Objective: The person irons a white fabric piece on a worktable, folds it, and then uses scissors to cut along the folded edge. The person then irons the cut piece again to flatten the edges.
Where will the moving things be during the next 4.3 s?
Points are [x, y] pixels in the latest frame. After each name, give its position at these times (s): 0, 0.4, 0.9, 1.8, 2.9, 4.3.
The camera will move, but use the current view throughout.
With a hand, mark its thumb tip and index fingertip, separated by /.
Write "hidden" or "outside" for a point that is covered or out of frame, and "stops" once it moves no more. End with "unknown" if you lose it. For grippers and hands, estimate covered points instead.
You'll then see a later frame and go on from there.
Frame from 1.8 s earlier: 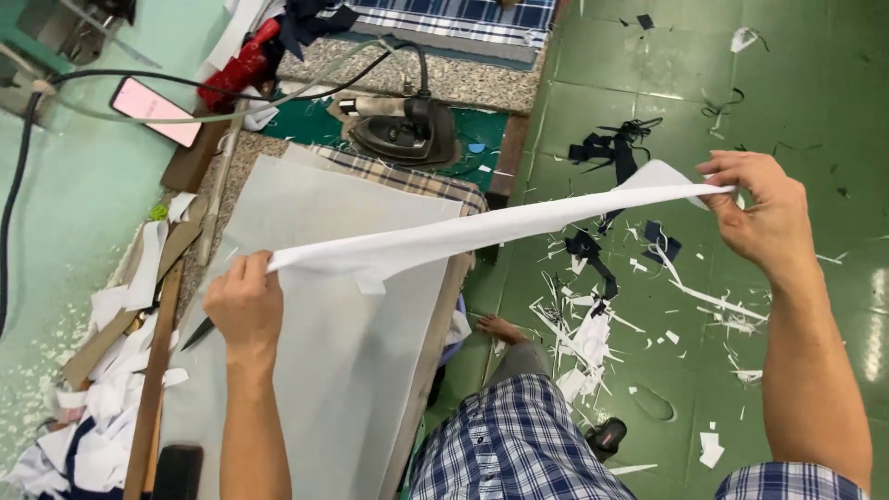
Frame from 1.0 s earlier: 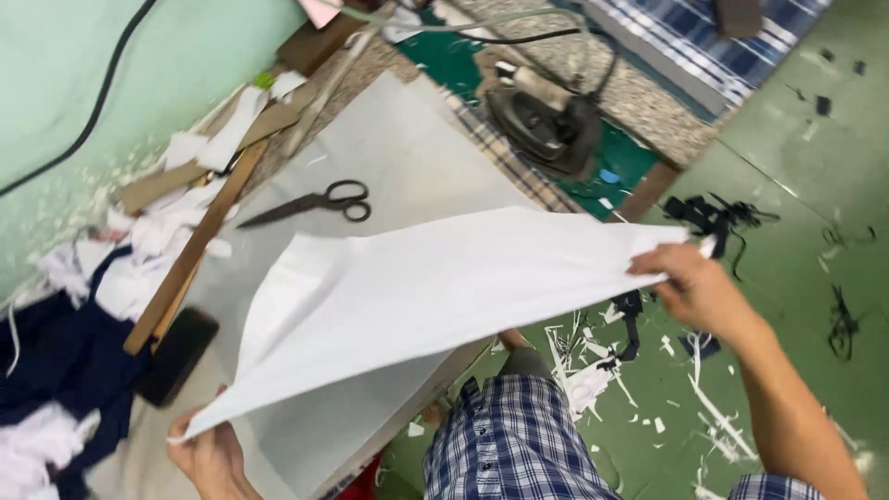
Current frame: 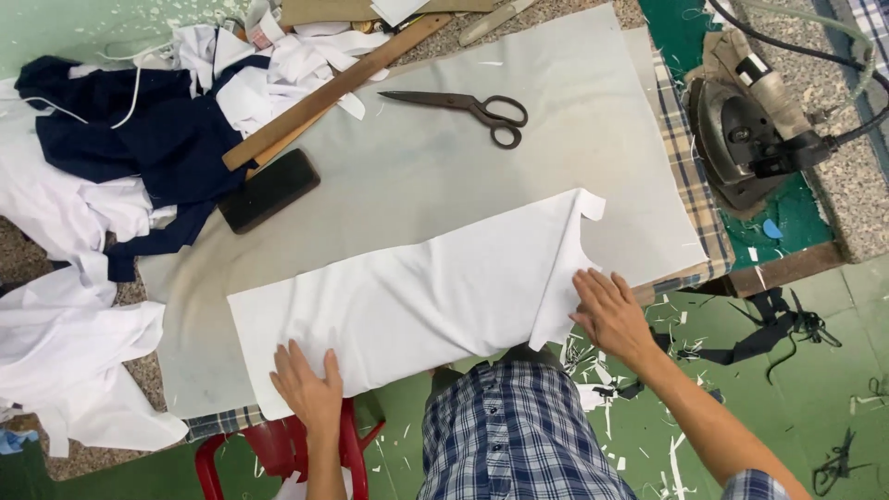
white fabric piece: [424, 306] [445, 296] [469, 293] [441, 309] [431, 307] [431, 307]
steam iron: [746, 129] [746, 129] [746, 129] [746, 129] [744, 128] [198, 326]
left hand: [328, 353]/[292, 343] [323, 369]/[285, 361] [336, 373]/[297, 361] [345, 376]/[304, 356] [644, 286]/[609, 254] [244, 379]/[209, 378]
right hand: [569, 316]/[573, 278] [636, 290]/[659, 257] [629, 308]/[650, 270] [702, 230]/[720, 207] [736, 81]/[745, 86] [161, 341]/[183, 314]

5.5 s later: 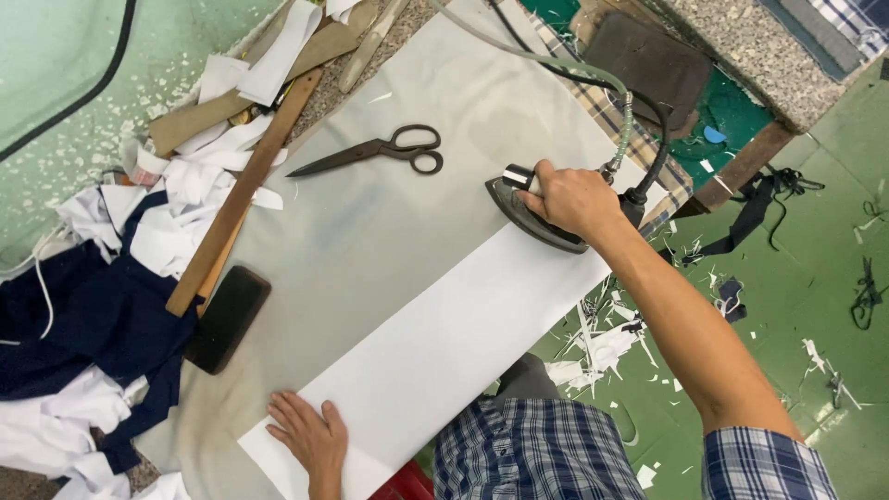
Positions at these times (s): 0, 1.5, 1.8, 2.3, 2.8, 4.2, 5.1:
white fabric piece: [438, 347] [438, 347] [438, 347] [445, 348] [454, 329] [427, 373] [418, 369]
steam iron: [553, 208] [605, 170] [638, 87] [637, 72] [652, 70] [652, 70] [658, 59]
dark wooden block: [226, 319] [523, 237] [534, 176] [484, 121] stops
left hand: [323, 404]/[280, 394] [544, 258]/[525, 219] [553, 193]/[537, 157] [454, 347]/[414, 354] [369, 472]/[331, 486] [426, 412]/[384, 413] [537, 363]/[495, 369]
right hand: [520, 194]/[550, 184] [612, 144]/[621, 125] [655, 37]/[677, 19] [709, 60]/[701, 35] [593, 285]/[596, 233] [679, 187]/[676, 162] [653, 52]/[660, 42]

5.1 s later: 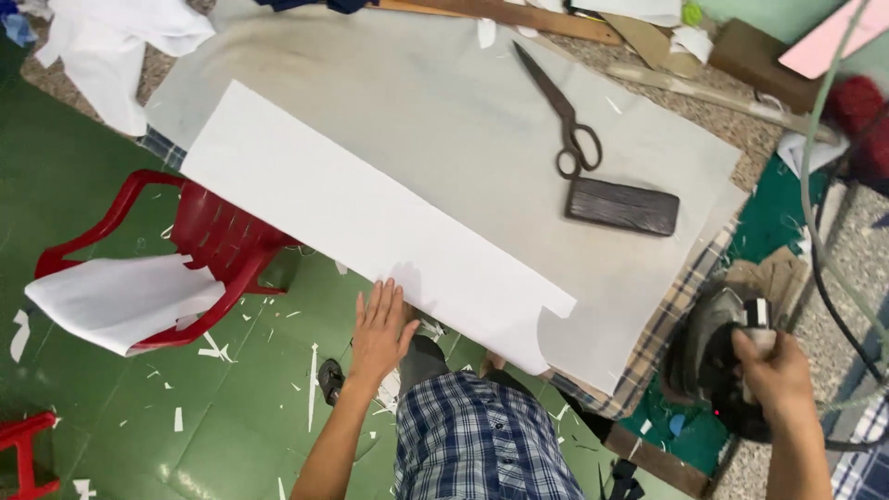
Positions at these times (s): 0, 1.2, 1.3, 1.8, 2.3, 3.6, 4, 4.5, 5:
steam iron: [725, 358] [447, 236] [460, 247] [593, 320] [615, 324] [516, 245] [480, 242] [492, 248] [493, 248]
dark wooden block: [621, 207] [621, 207] [621, 207] [621, 207] [586, 215] [438, 103] stops
left hand: [418, 322]/[400, 286] [264, 130]/[246, 101] [265, 132]/[246, 101] [502, 197]/[503, 155] [574, 241]/[592, 217] [477, 329]/[483, 314] [614, 352]/[588, 327] [630, 327]/[587, 302] [629, 329]/[589, 301]
right hand: [738, 336]/[749, 341] [388, 191]/[414, 187] [407, 205]/[434, 204] [587, 299]/[609, 295] [626, 311]/[652, 312] [481, 235]/[502, 222] [450, 247]/[469, 232] [464, 245]/[475, 230] [460, 246]/[477, 232]

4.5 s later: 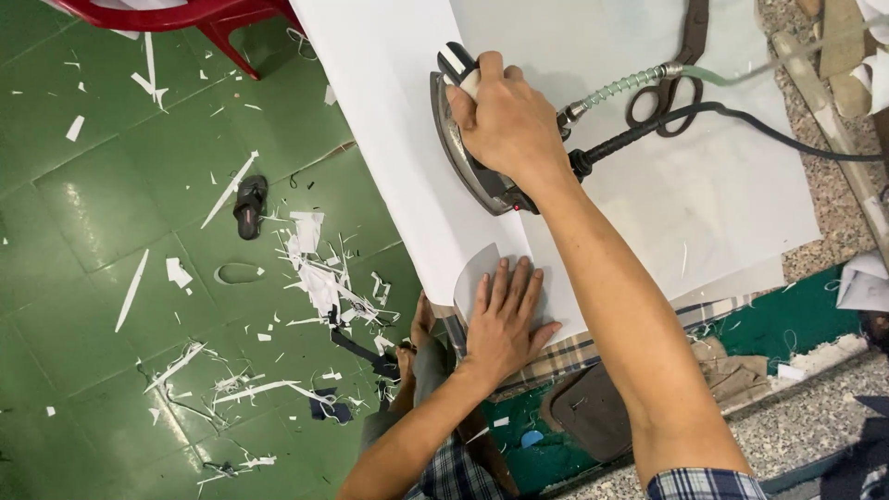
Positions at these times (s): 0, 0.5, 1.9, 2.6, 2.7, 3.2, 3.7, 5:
white fabric piece: [396, 83] [396, 83] [396, 83] [396, 83] [396, 83] [404, 3] outside outside
steam iron: [486, 136] [489, 140] [655, 249] [639, 256] [641, 252] [656, 263] [656, 263] [573, 324]
left hand: [562, 324]/[539, 269] [559, 326]/[542, 271] [492, 277]/[508, 220] outside outside [487, 137]/[504, 116] [482, 213]/[507, 185] [478, 288]/[513, 242]
right hand: [456, 88]/[483, 85] [451, 91]/[484, 91] [638, 265]/[703, 249] [646, 236]/[695, 253] [651, 229]/[693, 249] [522, 249]/[539, 242] [522, 250]/[519, 248] [571, 321]/[618, 313]

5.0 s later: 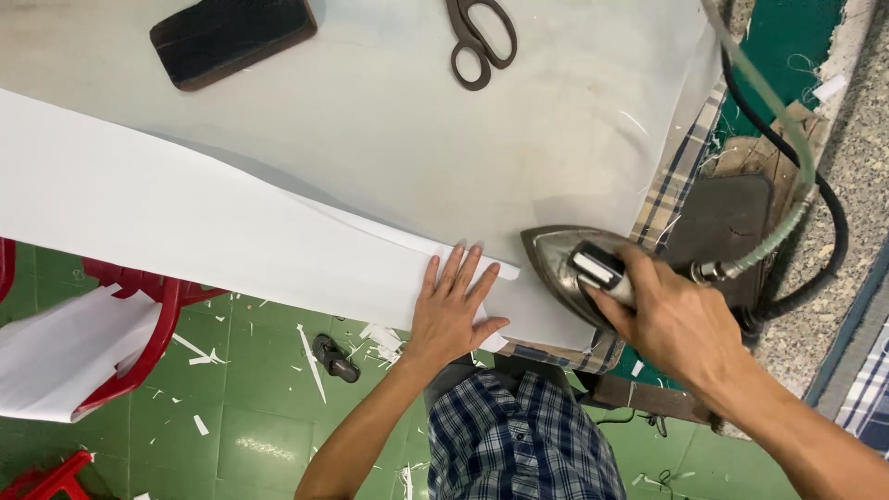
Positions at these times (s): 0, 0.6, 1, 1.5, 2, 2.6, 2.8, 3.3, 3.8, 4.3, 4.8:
white fabric piece: [229, 229] [240, 225] [240, 225] [240, 225] [237, 228] [237, 225] [237, 225] [208, 232] [207, 227] stops
steam iron: [604, 278] [591, 296] [588, 293] [579, 286] [575, 283] [547, 272] [527, 263] [523, 261] [516, 258] [472, 243] [473, 242]
left hand: [510, 321]/[497, 262] [516, 316]/[502, 259] [518, 315]/[503, 259] [477, 293]/[457, 240] [448, 282]/[424, 231] [447, 283]/[425, 230] [440, 279]/[417, 228] [374, 257]/[351, 207] [374, 255]/[352, 205] [360, 246]/[336, 198] [336, 245]/[313, 197]
right hand: [595, 296]/[624, 248] [585, 331]/[593, 289] [582, 325]/[590, 286] [576, 316]/[579, 274] [573, 313]/[574, 273] [542, 300]/[542, 261] [522, 294]/[519, 251] [492, 287]/[500, 240] [489, 286]/[497, 243] [437, 264]/[449, 225] [437, 266]/[447, 224]

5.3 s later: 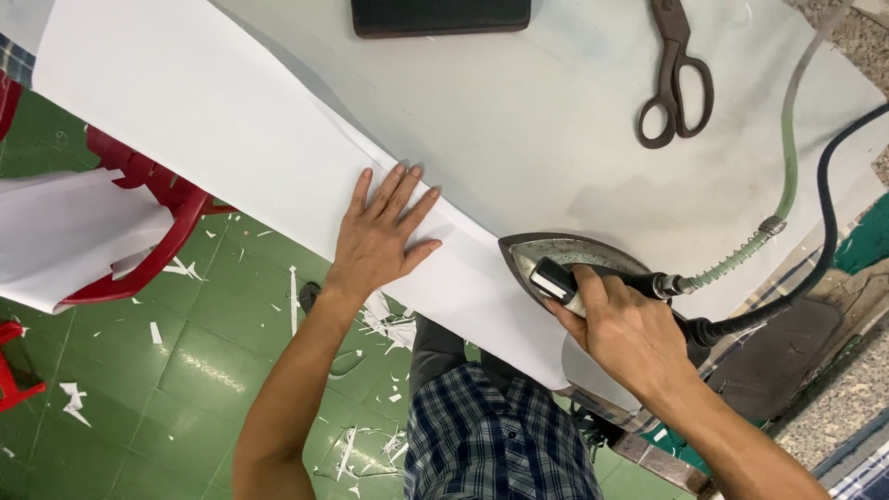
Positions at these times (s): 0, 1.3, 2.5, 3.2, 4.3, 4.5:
white fabric piece: [294, 175] [299, 187] [323, 199] stops
steam iron: [581, 286] [532, 252] [481, 218] [471, 204] [419, 162] [424, 164]
left hand: [445, 241]/[442, 189] [388, 200]/[384, 147] [317, 157]/[311, 103] [328, 154]/[318, 95] [280, 119]/[265, 55] [271, 108]/[260, 53]
right hand: [555, 306]/[581, 273] [512, 285]/[532, 232] [561, 299]/[512, 251] [436, 233]/[471, 192] [390, 190]/[416, 146] [393, 196]/[425, 150]

